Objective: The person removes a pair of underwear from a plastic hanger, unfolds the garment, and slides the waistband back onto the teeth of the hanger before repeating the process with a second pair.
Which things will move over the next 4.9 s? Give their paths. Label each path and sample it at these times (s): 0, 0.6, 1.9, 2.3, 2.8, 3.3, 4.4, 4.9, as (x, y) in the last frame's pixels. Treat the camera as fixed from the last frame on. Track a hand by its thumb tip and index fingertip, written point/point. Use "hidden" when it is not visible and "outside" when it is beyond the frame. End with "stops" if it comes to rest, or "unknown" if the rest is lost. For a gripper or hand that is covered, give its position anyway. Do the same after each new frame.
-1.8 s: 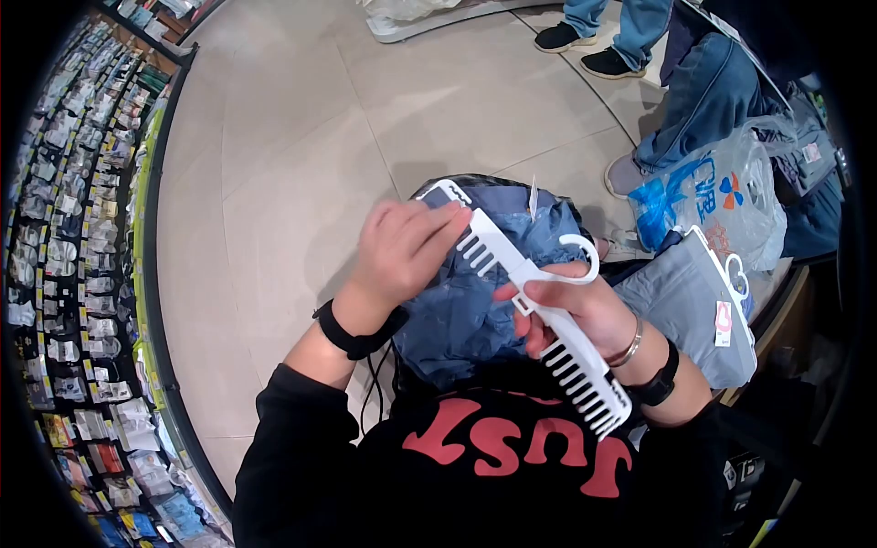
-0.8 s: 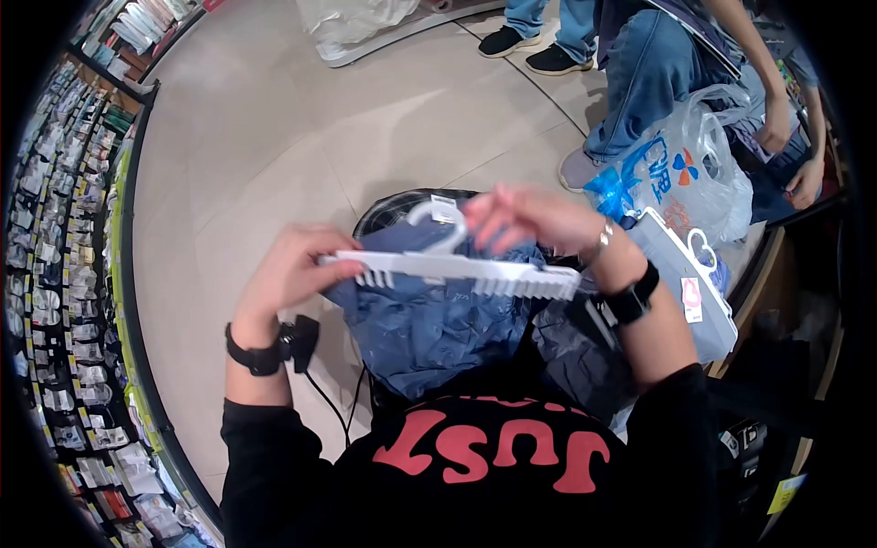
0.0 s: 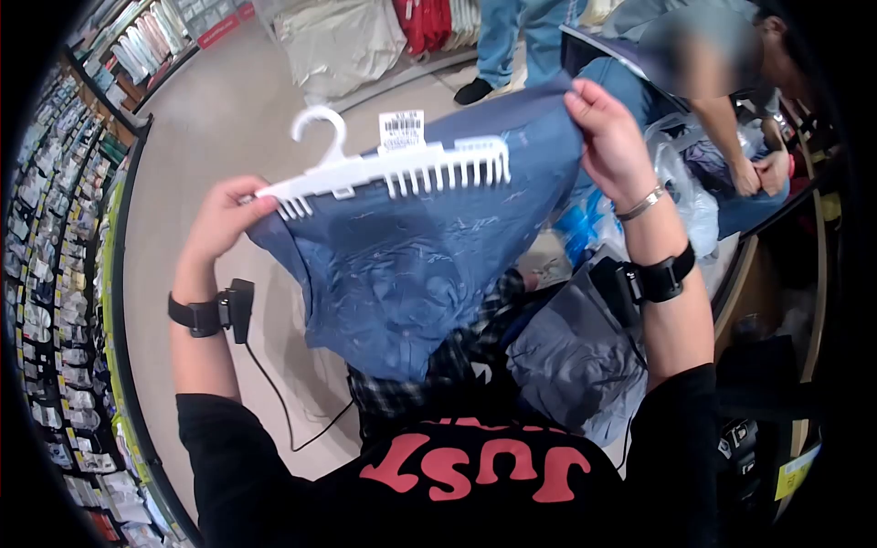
white plastic toothed hanger: (370, 170) (393, 48) (380, 4) outside (80, 101) (186, 106) (484, 22) (531, 73)
blue patterned underwear: (411, 253) (526, 178) (519, 212) (544, 229) (511, 234) (523, 227) (653, 183) (661, 194)
left hand: (274, 200)/(272, 204) (223, 110)/(231, 108) (236, 103)/(249, 102) (178, 80)/(211, 75) (103, 168)/(188, 113) (208, 112)/(257, 79) (423, 135)/(449, 87) (465, 192)/(472, 124)
right hand: (568, 93)/(555, 90) (758, 39)/(728, 33) (801, 112)/(778, 91) (802, 132)/(779, 109) (800, 93)/(778, 73) (806, 106)/(788, 86) unknown

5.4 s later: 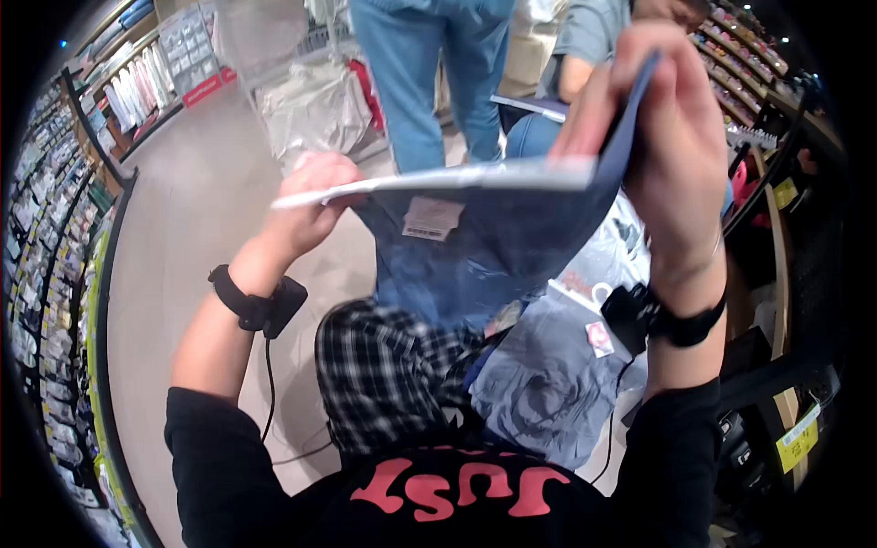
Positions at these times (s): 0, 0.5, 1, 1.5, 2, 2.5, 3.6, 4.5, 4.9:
white plastic toothed hanger: (411, 181) (316, 356) (320, 354) (318, 355) (318, 354) (319, 354) (316, 356) (316, 346) (319, 345)
blue patterned underwear: (480, 240) (382, 344) (371, 357) (370, 356) (368, 355) (369, 354) (367, 361) (376, 349) (378, 346)
left hand: (358, 197)/(359, 181) (298, 372)/(298, 367) (340, 402)/(354, 403) (341, 404)/(352, 418) (342, 404)/(352, 417) (340, 402)/(348, 395) (335, 404)/(344, 397) (326, 401)/(335, 399) (328, 403)/(337, 401)
right hand: (658, 65)/(599, 60) (350, 430)/(343, 428) (367, 441)/(357, 429) (374, 425)/(369, 416) (382, 429)/(369, 421) (386, 441)/(376, 434) (384, 453)/(381, 450) (369, 445)/(354, 434) (365, 444)/(361, 441)

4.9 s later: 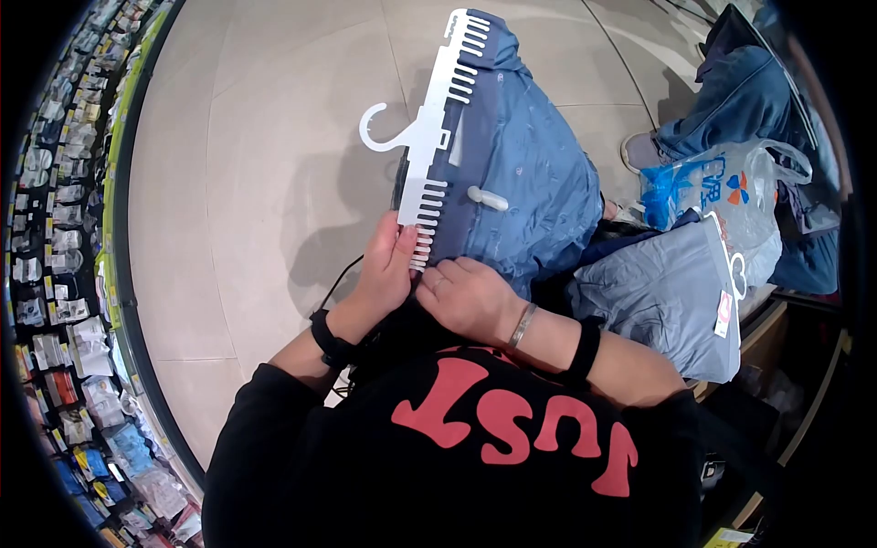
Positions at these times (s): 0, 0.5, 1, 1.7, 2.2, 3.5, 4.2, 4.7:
white plastic toothed hanger: (428, 134) (441, 121) (446, 133) (432, 137) (443, 134) (490, 120) (551, 153) (569, 146)
blue patterned underwear: (517, 171) (518, 173) (519, 179) (518, 173) (520, 173) (559, 172) (573, 171) (569, 173)
left hand: (408, 226)/(420, 225) (413, 215)/(427, 215) (419, 231)/(424, 231) (426, 235)/(435, 238) (431, 239)/(443, 235) (524, 258)/(525, 217) (545, 258)/(555, 244) (555, 252)/(585, 230)
right hand: (435, 302)/(432, 295) (470, 291)/(457, 273) (468, 295)/(462, 287) (471, 315)/(454, 295) (473, 310)/(459, 289) (542, 318)/(548, 307) (570, 287)/(589, 252) (570, 296)/(607, 247)

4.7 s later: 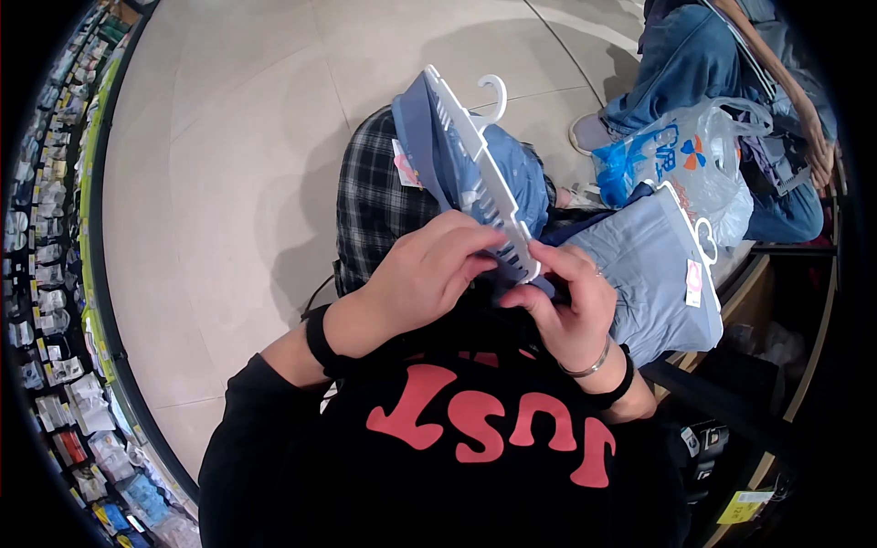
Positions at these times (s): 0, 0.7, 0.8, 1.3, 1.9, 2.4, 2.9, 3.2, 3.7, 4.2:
white plastic toothed hanger: (476, 148) (450, 159) (447, 156) (427, 167) (534, 24) (638, 61) (632, 49) outside outside outside
blue patterned underwear: (480, 175) (490, 177) (490, 177) (482, 187) (588, 221) (665, 165) (668, 162) (701, 124) (782, 181) (735, 118)
left hand: (481, 256)/(502, 231) (471, 268)/(490, 258) (472, 275)/(485, 268) (454, 319)/(467, 299) (634, 163)/(654, 143) (589, 26)/(581, 27) (576, 20)/(575, 20) outside outside outside
right hand: (502, 297)/(527, 244) (506, 299)/(508, 283) (498, 307)/(493, 294) (499, 345)/(497, 324) (652, 203)/(663, 194) (755, 169)/(754, 164) (763, 169)/(758, 171) (806, 157)/(806, 158) unknown

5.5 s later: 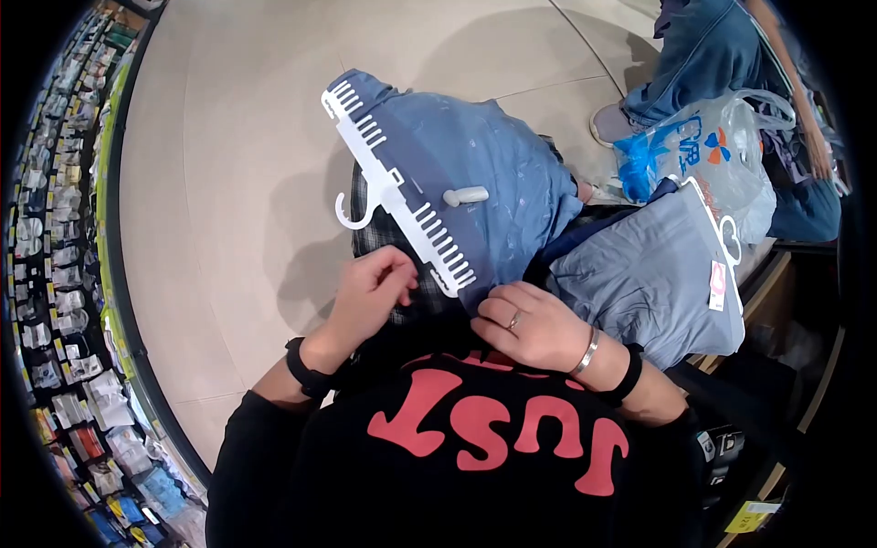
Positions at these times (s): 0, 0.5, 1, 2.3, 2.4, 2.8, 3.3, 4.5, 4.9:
left hand: (407, 266)/(412, 266) (454, 263)/(465, 275) (458, 264)/(466, 279) (419, 208)/(438, 194) (421, 215)/(440, 194) (427, 256)/(457, 217) (432, 235)/(455, 193) (459, 269)/(492, 247) (466, 286)/(495, 255)
right hand: (497, 337)/(486, 324) (484, 302)/(499, 290) (487, 293)/(508, 284) (506, 290)/(502, 273) (506, 289)/(502, 272) (502, 301)/(505, 297) (514, 314)/(515, 315) (509, 285)/(508, 276) (508, 283)/(505, 272)

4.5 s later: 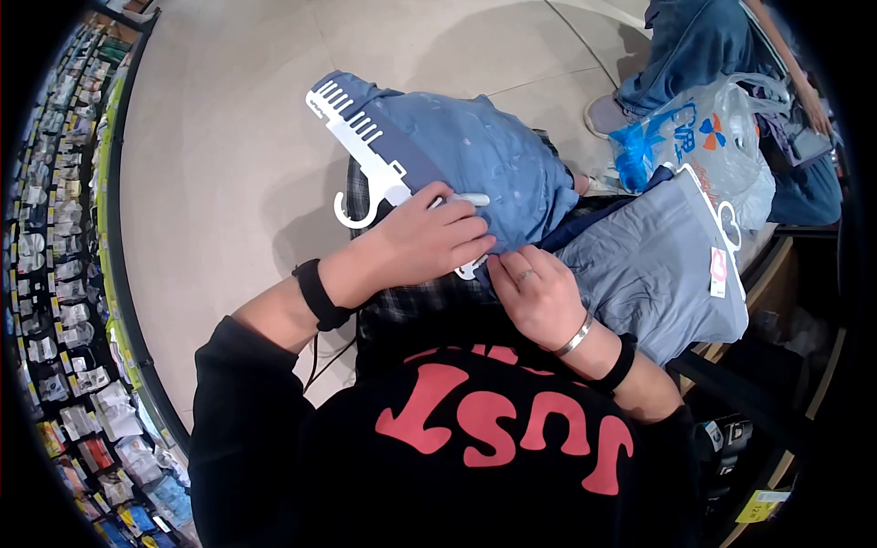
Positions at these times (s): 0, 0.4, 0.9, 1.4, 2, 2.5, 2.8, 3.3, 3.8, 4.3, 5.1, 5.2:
white plastic toothed hanger: (385, 181) (387, 183) (392, 193) (400, 186) (406, 207) (411, 193) (416, 180) (411, 192) (412, 191) stops
left hand: (456, 265)/(487, 242) (463, 282)/(490, 249) (489, 278)/(507, 238) (451, 222)/(466, 196) (416, 191)/(433, 180) (416, 185)/(443, 173) (432, 178)/(453, 168) (427, 197)/(441, 192) (428, 189)/(443, 182) (486, 259)/(512, 229) (498, 250)/(522, 215) (500, 248)/(525, 212)
right hand: (506, 279)/(504, 270) (505, 277)/(501, 266) (521, 276)/(515, 257) (533, 265)/(525, 248) (534, 265)/(527, 247) (532, 254)/(530, 239) (543, 240)/(541, 225) (521, 278)/(516, 265) (529, 269)/(523, 251) (530, 266)/(527, 251) (537, 263)/(531, 247) (550, 255)/(550, 233)

